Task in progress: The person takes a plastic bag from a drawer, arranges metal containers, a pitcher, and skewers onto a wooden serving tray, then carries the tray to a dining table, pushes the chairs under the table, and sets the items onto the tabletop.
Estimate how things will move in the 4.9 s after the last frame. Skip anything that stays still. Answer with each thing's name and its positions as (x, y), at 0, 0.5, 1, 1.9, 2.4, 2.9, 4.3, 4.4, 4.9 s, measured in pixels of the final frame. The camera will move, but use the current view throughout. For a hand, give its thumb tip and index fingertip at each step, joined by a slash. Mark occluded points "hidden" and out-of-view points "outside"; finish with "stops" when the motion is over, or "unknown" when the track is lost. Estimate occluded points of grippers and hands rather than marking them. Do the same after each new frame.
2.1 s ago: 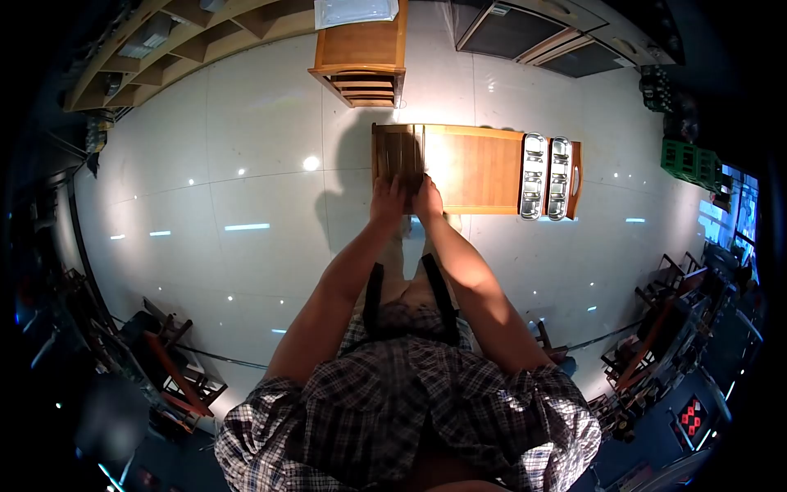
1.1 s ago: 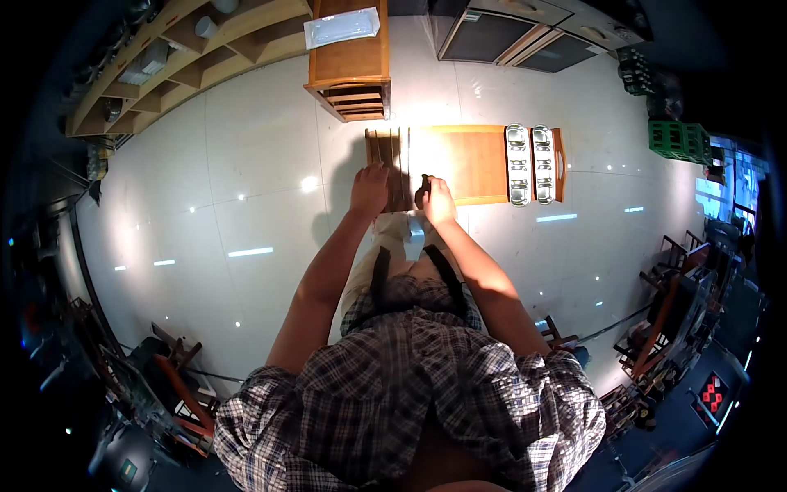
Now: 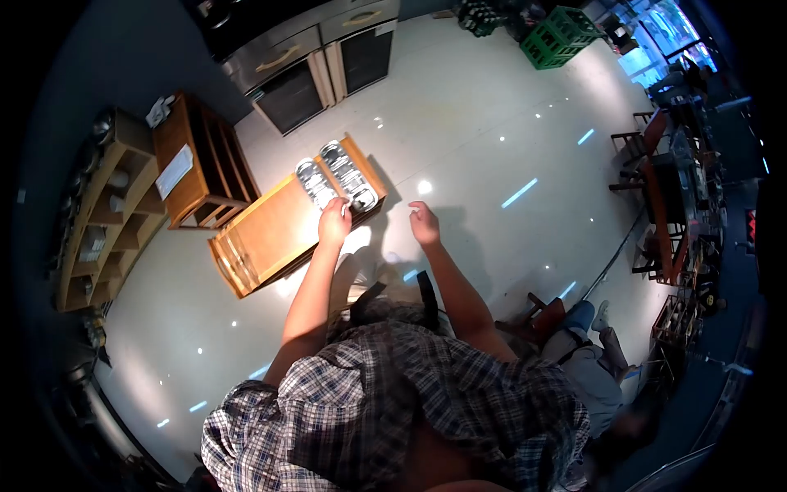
steel cutlery drawer: (278, 57) (278, 57) (278, 57) (278, 57) (278, 57) (280, 62) (288, 65) (287, 64) (293, 76)
left hand: (347, 209)/(347, 202) (387, 145)/(387, 140) (372, 93)/(371, 89) (323, 65)/(309, 58) (288, 59)/(283, 55) (287, 68)/(285, 66) (290, 86)/(290, 87) (292, 74)/(288, 77) (306, 86)/(297, 82)
right hand: (413, 212)/(411, 206) (436, 141)/(432, 135) (428, 92)/(423, 90) (373, 46)/(368, 45) (342, 44)/(340, 40) (336, 41)/(334, 38) (330, 65)/(330, 69) (329, 65)/(330, 69) (321, 71)/(322, 73)

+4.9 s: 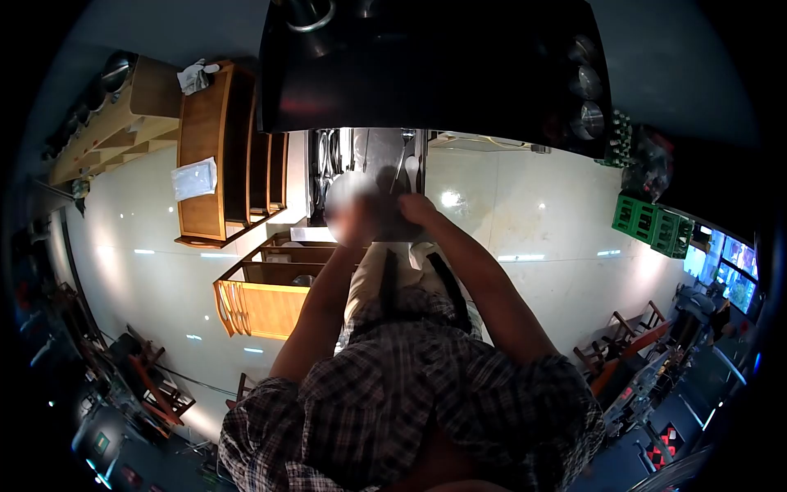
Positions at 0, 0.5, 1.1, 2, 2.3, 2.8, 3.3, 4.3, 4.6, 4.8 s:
steel cutlery drawer: (366, 184) (366, 184) (366, 184) (363, 177) (367, 181) (361, 149) (353, 132) (363, 127) stops
long metal spoon: hidden hidden (397, 173) (356, 192) (337, 204) (323, 202) (326, 201) (459, 325) (438, 371) (394, 366)
left hand: (373, 212)/(367, 197) (370, 209)/(364, 193) (368, 211)/(365, 194) (368, 199)/(367, 181) (340, 192)/(340, 180) (330, 195)/(329, 185) (333, 197)/(334, 189) (437, 298)/(432, 288) (429, 343)/(426, 336) (396, 357)/(388, 351)
right hand: (401, 208)/(401, 205) (393, 189)/(392, 184) (395, 187)/(396, 185) (368, 230)/(365, 221) (385, 239)/(376, 219) (386, 178)/(385, 174) (391, 156)/(392, 132) (462, 330)/(455, 329) (450, 374)/(443, 376) (434, 378)/(424, 380)

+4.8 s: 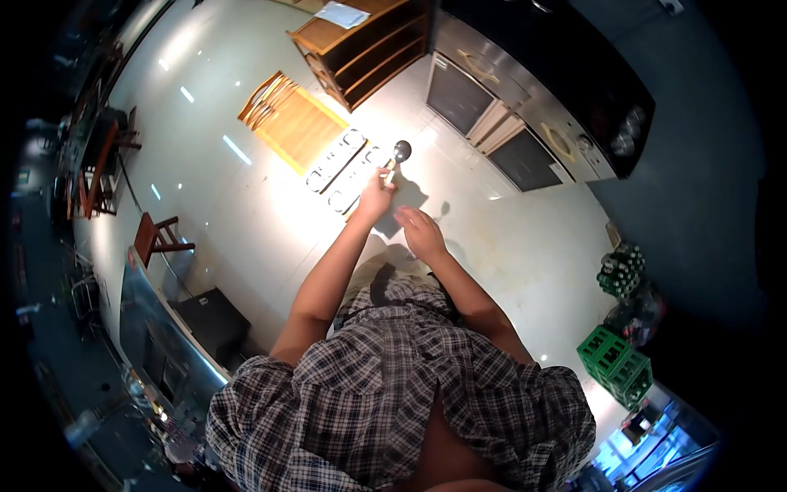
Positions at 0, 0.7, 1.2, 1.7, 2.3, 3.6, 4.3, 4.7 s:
long metal spoon: (390, 170) (266, 152) (281, 116) (286, 116) stops
left hand: (386, 186)/(385, 172) (269, 149)/(273, 141) (270, 125)/(272, 123) (276, 123)/(278, 121) (279, 127)/(281, 125) (298, 145)/(302, 140) (427, 187)/(434, 180) (442, 164)/(450, 157)
right hand: (408, 226)/(398, 214) (281, 137)/(281, 136) (292, 118)/(290, 106) (308, 150)/(307, 139) (310, 151)/(312, 143) (315, 155)/(316, 145) (490, 211)/(494, 201) (543, 164)/(556, 154)

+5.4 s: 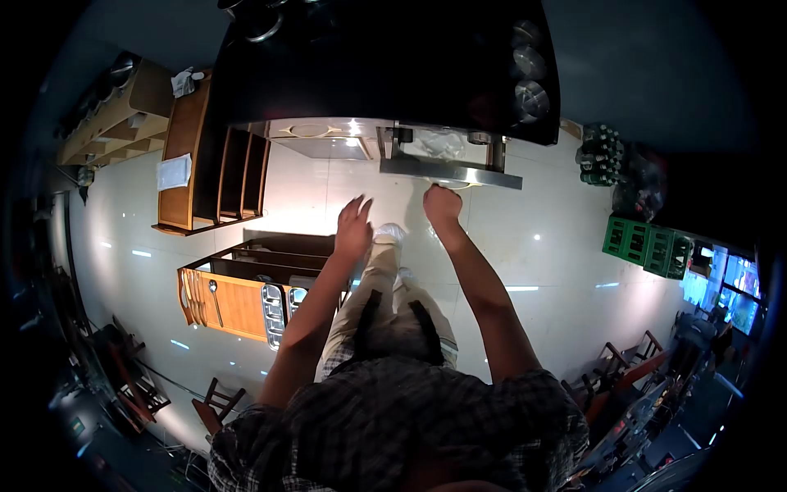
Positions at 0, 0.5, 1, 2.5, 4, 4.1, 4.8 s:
steel drawer with plastic bags: (446, 157) (449, 180) stops
clear plastic bag: (439, 144) (439, 144) (448, 173) (462, 145) (469, 128) (466, 132) (475, 145)
left hand: (368, 227)/(370, 200) (393, 224)/(397, 207) (389, 237)/(396, 222) (426, 203)/(432, 194) stops
right hand: (429, 202)/(433, 196) (446, 231)/(451, 209) (441, 204)/(445, 193) (453, 190)/(452, 190) (471, 189)/(476, 178) (459, 187)/(462, 173) (467, 182)/(471, 183)

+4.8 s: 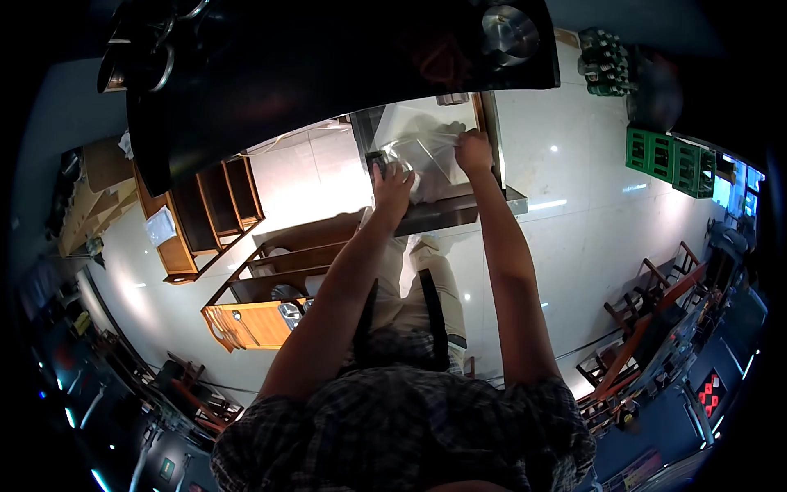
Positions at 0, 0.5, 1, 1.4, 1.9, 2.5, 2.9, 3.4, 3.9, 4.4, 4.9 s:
steel drawer with plastic bags: (430, 160) (430, 160) (431, 150) (428, 126) (421, 110) (411, 106) (418, 104) stops
clear plastic bag: (430, 154) (449, 167) (438, 203) (422, 162) (414, 127) (413, 170) (415, 158) (393, 263) (403, 362) (364, 400) (291, 401)
left hand: (406, 186)/(411, 172) (423, 205)/(426, 185) (420, 228)/(425, 216) (396, 172)/(404, 150) (364, 167)/(367, 138) (352, 154)/(355, 125) (357, 151)/(357, 122) (380, 255)/(382, 244) (387, 365)/(378, 359) (348, 401)/(344, 395) (284, 401)/(284, 399)
right hand: (457, 144)/(462, 144) (484, 189)/(497, 177) (479, 217)/(480, 204) (447, 180)/(439, 162) (426, 143)/(435, 117) (430, 150)/(428, 122) (418, 156)/(414, 138) (409, 257)/(398, 243) (418, 354)/(411, 345) (370, 397)/(362, 391) (299, 404)/(296, 395)

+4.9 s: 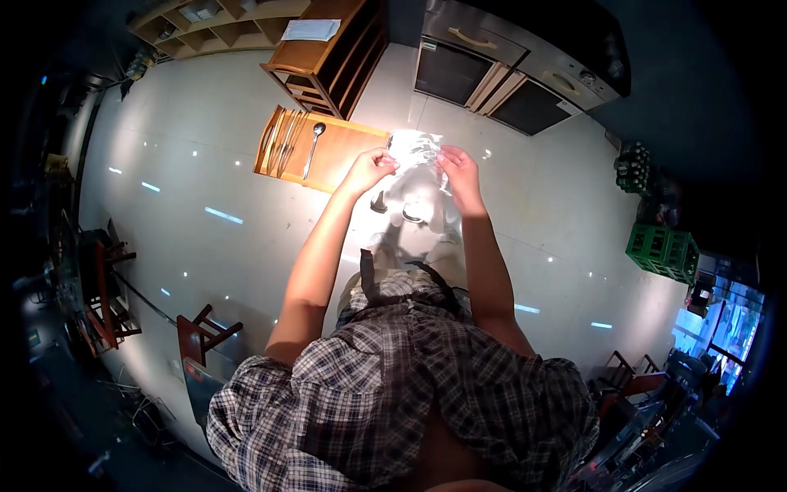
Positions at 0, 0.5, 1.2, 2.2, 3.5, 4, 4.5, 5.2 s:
clear plastic bag: (414, 162) (407, 152) (365, 146) (377, 144) (385, 141) (384, 143) (379, 140) (373, 137)
left hand: (396, 163)/(396, 164) (385, 146)/(384, 145) (342, 129)/(342, 126) (359, 137)/(366, 134) (372, 133)/(371, 131) (364, 140)/(366, 138) (356, 117)/(356, 104) (368, 129)/(375, 124)
right hand: (440, 156)/(441, 147) (436, 139)/(436, 132) (396, 145)/(392, 139) (391, 138)/(396, 122) (405, 134)/(404, 126) (407, 137)/(405, 127) (410, 132)/(408, 125) (388, 135)/(384, 131)

